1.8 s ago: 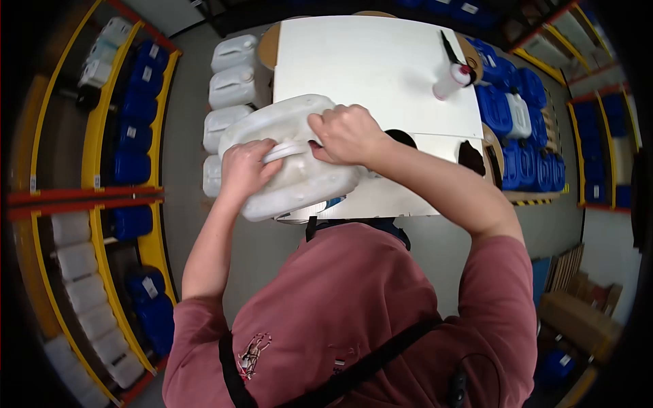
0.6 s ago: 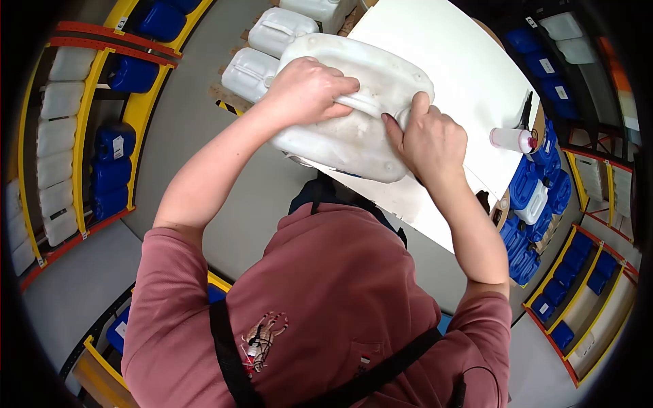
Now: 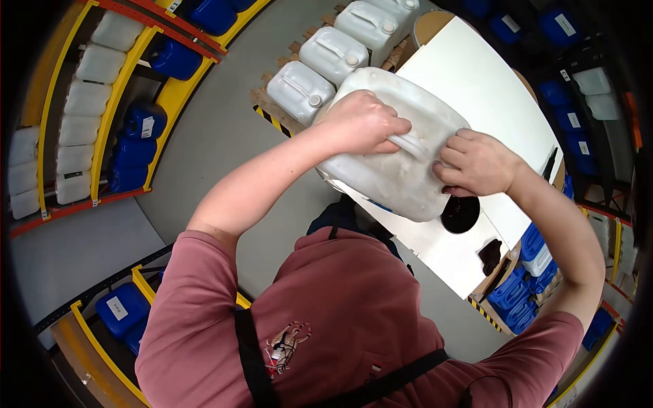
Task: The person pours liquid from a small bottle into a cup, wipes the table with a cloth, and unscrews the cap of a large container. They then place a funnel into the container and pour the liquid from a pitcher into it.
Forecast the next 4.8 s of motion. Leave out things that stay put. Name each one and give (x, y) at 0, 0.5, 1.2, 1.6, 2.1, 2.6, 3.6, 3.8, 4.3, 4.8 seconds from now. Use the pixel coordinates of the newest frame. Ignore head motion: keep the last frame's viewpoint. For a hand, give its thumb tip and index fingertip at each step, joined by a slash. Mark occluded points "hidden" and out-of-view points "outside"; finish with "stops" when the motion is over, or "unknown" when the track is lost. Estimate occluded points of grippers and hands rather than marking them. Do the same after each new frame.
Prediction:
small white screw cap: (447, 171) (447, 172) (452, 172) (455, 171) (453, 180) (451, 178) (485, 246) (455, 261) (459, 259) (457, 251)
left hand: (390, 148)/(391, 131) (396, 152)/(398, 134) (400, 147)/(402, 132) (398, 147)/(402, 131) (398, 146)/(401, 132) (399, 146)/(401, 132) (401, 149)/(404, 133) (407, 153)/(406, 135) (421, 165)/(429, 137) (421, 151)/(418, 123)
right hand: (452, 190)/(445, 169) (449, 189)/(463, 178) (448, 194)/(451, 166) (457, 197)/(457, 170) (441, 185)/(457, 162) (462, 187)/(458, 171) (474, 248)/(497, 240) (448, 264)/(464, 260) (453, 266)/(467, 258) (451, 258)/(464, 249)

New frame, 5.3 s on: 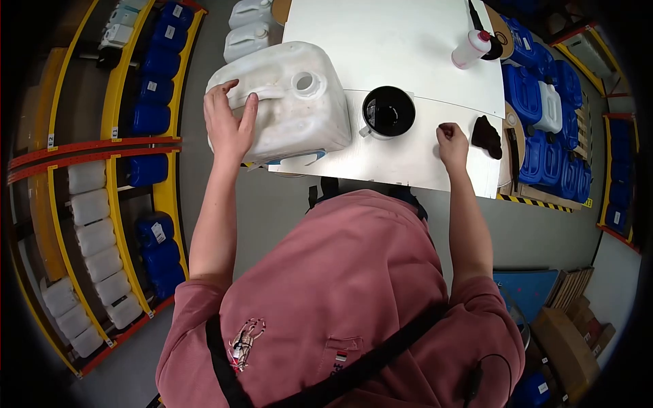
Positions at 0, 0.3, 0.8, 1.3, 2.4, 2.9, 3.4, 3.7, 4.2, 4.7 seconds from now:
large black funnel: (389, 111) (388, 111) (387, 111) (388, 109) (390, 103) (388, 102) (396, 93) stops
right hand: (437, 130)/(441, 127) (416, 104)/(422, 101) (410, 102)/(415, 99) (410, 98)/(414, 94) (413, 97)/(417, 93) (415, 94)/(418, 91) (424, 84)/(428, 80) stops

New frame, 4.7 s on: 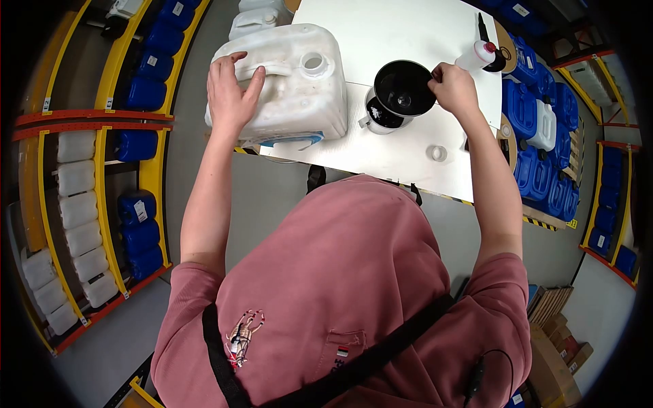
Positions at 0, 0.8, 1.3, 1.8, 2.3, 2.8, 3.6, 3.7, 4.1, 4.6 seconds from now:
large black funnel: (404, 88) (420, 72) (407, 95) (415, 79) (413, 81) (412, 86) (415, 81) (417, 80) (424, 74) (412, 12)
right hand: (433, 83)/(437, 79) (450, 70)/(452, 67) (436, 87)/(438, 84) (441, 79)/(442, 77) (441, 80)/(443, 77) (441, 81)/(443, 79) (442, 80)/(445, 77) (445, 80)/(447, 77) (453, 76)/(454, 74) (456, 6)/(454, 4)

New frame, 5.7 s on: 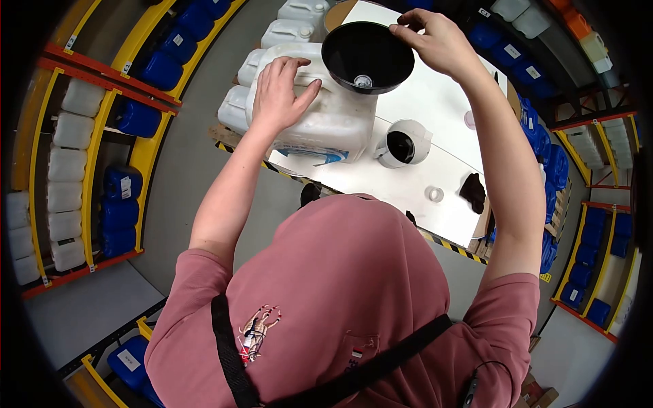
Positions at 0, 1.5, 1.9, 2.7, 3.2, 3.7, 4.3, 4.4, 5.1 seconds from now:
large black funnel: (367, 58) (371, 75) stops
left hand: (317, 83)/(306, 63) (265, 261)/(263, 246) (268, 290)/(260, 278) (288, 334)/(278, 322) (284, 332)/(276, 321) (276, 328)/(267, 318) (255, 290)/(249, 283) (248, 270)/(244, 264) (298, 110)/(295, 93)
right hand: (395, 31)/(405, 22) (383, 313)/(388, 310) (375, 330)/(379, 328) (385, 332)/(388, 328) (389, 331)/(391, 328) (389, 323)/(391, 320) (389, 273)/(392, 264) (387, 247)/(392, 236) (367, 153)/(376, 150)

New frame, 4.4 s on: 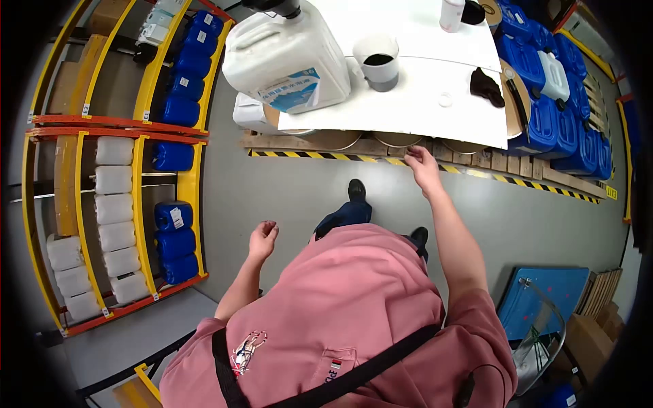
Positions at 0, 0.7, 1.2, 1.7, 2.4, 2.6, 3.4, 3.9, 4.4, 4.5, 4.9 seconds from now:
large black funnel: (276, 6) (276, 6) outside outside outside stops
clear plastic measuring pitcher: (377, 62) (383, 62) (391, 67) (407, 72) outside outside outside outside stops
left hand: (275, 227)/(272, 224) (244, 45)/(241, 38) (272, 28)/(272, 22) (271, 26)/(277, 17) (274, 22)/(274, 16) stops
right hand: (405, 157)/(409, 149) (349, 78)/(362, 76) (380, 84)/(379, 85) (421, 83)/(419, 83) outside outside outside outside outside stops

